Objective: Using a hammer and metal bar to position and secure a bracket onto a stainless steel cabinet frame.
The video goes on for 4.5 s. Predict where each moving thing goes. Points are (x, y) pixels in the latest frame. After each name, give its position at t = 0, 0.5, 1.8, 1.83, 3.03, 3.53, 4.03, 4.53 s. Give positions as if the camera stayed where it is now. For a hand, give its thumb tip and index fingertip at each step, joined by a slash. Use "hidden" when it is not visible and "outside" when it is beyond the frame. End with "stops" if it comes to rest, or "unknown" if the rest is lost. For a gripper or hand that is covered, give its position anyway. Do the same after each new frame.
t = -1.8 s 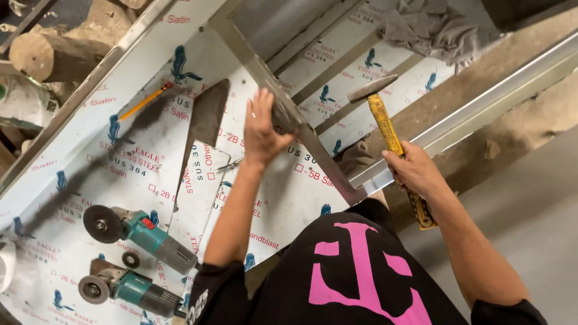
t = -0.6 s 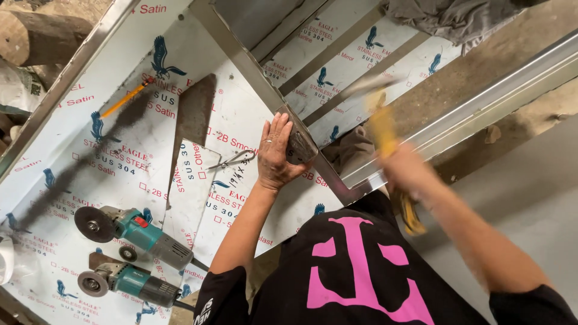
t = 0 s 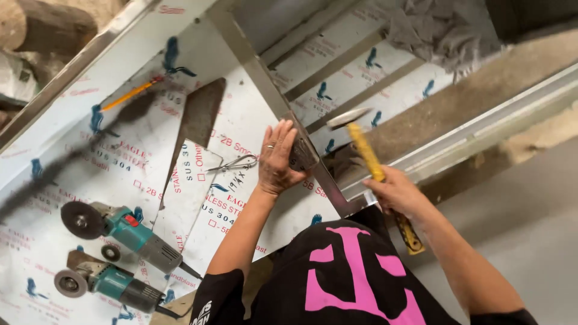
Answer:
yellow-handled metal hammer: (375, 170) (310, 154) (233, 237) (233, 237) hidden hidden hidden hidden
left hand: (313, 161)/(293, 128) (322, 174)/(289, 144) outside outside unknown
right hand: (366, 183)/(374, 184) (317, 169)/(324, 168) (278, 294)/(280, 289) (279, 293)/(280, 287) outside (227, 323)/(226, 323) outside (195, 301)/(197, 300)

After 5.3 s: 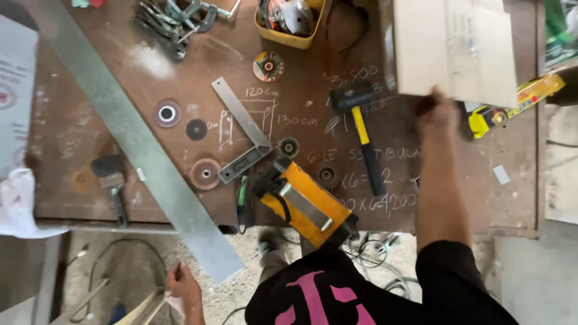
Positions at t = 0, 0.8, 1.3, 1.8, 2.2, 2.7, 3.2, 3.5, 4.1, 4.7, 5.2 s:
bent metal bar with dark handle: hidden hidden hidden hidden hidden outside (397, 8) (351, 147) (320, 268) (306, 185) (424, 137)
cardboard box: (450, 45) outside outside outside outside outside outside outside outside hidden hidden
dark safety glasses: (350, 25) (350, 25) (350, 25) outside (301, 126) (301, 126) (301, 126) (301, 126) hidden hidden hidden
left hand: (183, 262)/(179, 264) (253, 122)/(247, 121) (268, 95)/(258, 66) (282, 84)/(284, 62) (265, 90)/(275, 69) (259, 97)/(268, 78) (264, 105)/(275, 89) (182, 57)/(177, 56) (136, 101)/(139, 97) (292, 120)/(294, 110) (459, 33)/(457, 19)
right hand: (445, 87)/(438, 82) (551, 53)/(548, 43) (392, 30)/(396, 52) outside (326, 53)/(320, 44) outside (417, 74)/(393, 80) (344, 169)/(350, 170) (303, 275)/(303, 275) (295, 193)/(292, 198) (409, 147)/(402, 150)

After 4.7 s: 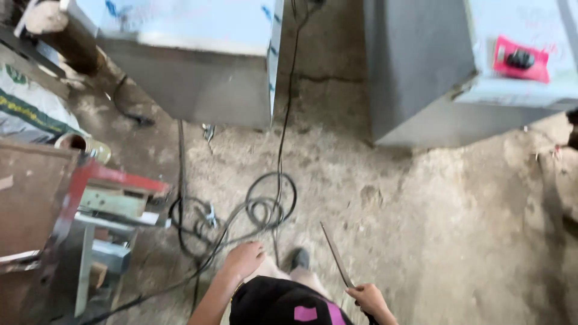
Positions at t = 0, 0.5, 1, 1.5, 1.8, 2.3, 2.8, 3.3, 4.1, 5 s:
bent metal bar with dark handle: (345, 275) (323, 166) outside outside outside outside outside outside outside outside
left hand: (264, 256)/(260, 252) (254, 139)/(248, 138) outside outside outside outside outside outside outside outside
right hand: (348, 290)/(355, 298) (326, 177)/(328, 183) (362, 4)/(368, 12) outside outside outside outside outside outside outside

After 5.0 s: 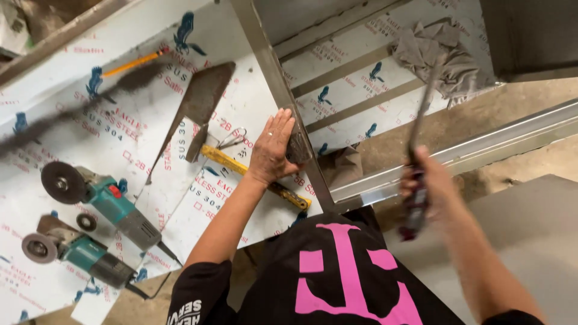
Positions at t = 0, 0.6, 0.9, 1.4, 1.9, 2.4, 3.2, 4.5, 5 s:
small steel block: (297, 144) (288, 141) (289, 126) (285, 117) (281, 109) (273, 89) (267, 73) (258, 55) (263, 70)
bent metal bar with dark handle: (414, 149) (335, 167) (376, 152) (334, 154) (333, 144) (338, 133) (404, 94) (325, 106) (345, 116)
left hand: (300, 159)/(290, 118) (303, 156)/(283, 113) (295, 146)/(280, 106) (296, 138)/(278, 95) (293, 134)/(275, 90) (286, 126)/(266, 75) (279, 102)/(261, 55) (273, 90)/(254, 39) (274, 93)/(257, 43)
right hand: (400, 157)/(394, 175) (357, 164)/(357, 184) (389, 177)/(389, 176) (356, 181)/(364, 183) (354, 173)/(362, 175) (358, 156)/(368, 158) (403, 113)/(410, 122) (351, 125)/(353, 138) (360, 105)/(367, 121)

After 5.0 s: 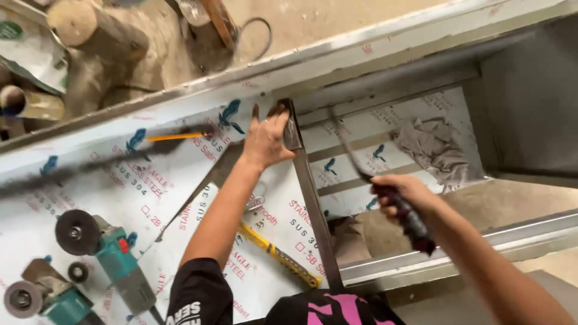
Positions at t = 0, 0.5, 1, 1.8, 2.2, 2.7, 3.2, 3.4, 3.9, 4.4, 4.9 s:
small steel block: (291, 126) (285, 115) (290, 118) (289, 103) (293, 118) (298, 139) (296, 155) (296, 161) (304, 179) (302, 178) (253, 202)
bent metal bar with dark handle: (361, 173) (375, 139) (364, 179) (347, 178) (400, 150) (388, 160) (328, 216) (356, 194) (372, 217) (382, 218) (336, 215)
left hand: (296, 145)/(288, 103) (295, 143)/(286, 101) (295, 141)/(285, 100) (297, 136)/(287, 99) (300, 142)/(291, 100) (305, 160)/(294, 120) (303, 177)/(293, 137) (303, 181)/(292, 141) (313, 197)/(301, 165) (311, 198)/(298, 168) (277, 221)/(243, 196)
right hand: (376, 165)/(381, 180) (376, 150)/(376, 163) (355, 159)/(357, 170) (343, 184)/(346, 195) (383, 171)/(383, 178) (373, 188)/(375, 195) (347, 219)/(349, 224) (359, 217)/(360, 221) (374, 247)/(378, 245) (383, 245)/(387, 247) (346, 248)/(356, 240)

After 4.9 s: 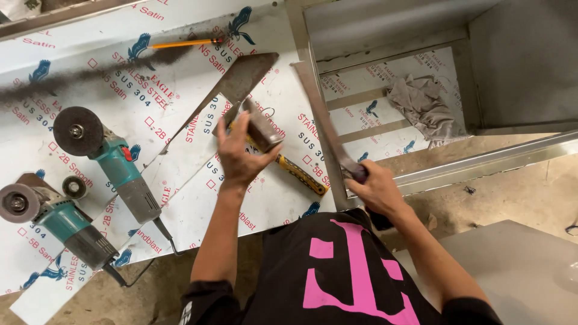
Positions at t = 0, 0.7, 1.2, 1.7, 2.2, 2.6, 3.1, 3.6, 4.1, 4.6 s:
yellow-handled metal hammer: (282, 161) (282, 161) (282, 161) (282, 161) (282, 161) (282, 161) (282, 161) (282, 161) (282, 161) (252, 151)
small steel block: (259, 125) (195, 174) (193, 171) (193, 169) (198, 167) (197, 156) (197, 156) (197, 156) (191, 166) (186, 171)
bent metal bar with dark handle: (339, 152) (228, 148) (228, 148) (228, 148) (228, 148) (228, 148) (228, 148) (228, 148) (219, 159) (211, 168)
left hand: (282, 148)/(250, 115) (220, 180)/(183, 167) (218, 176)/(179, 164) (217, 173)/(179, 160) (222, 173)/(182, 158) (287, 162)/(278, 147) (319, 131)/(311, 116) (233, 155)/(217, 148) (218, 179)/(181, 158) (180, 189)/(185, 156)
right hand: (347, 181)/(357, 177) (278, 138)/(286, 126) (317, 98)/(325, 102) (322, 115)/(328, 113) (331, 150)/(337, 150) (332, 163)/(327, 158) (333, 182)/(323, 159) (320, 167)/(319, 159) (243, 189)/(247, 178) (254, 157)/(263, 149)

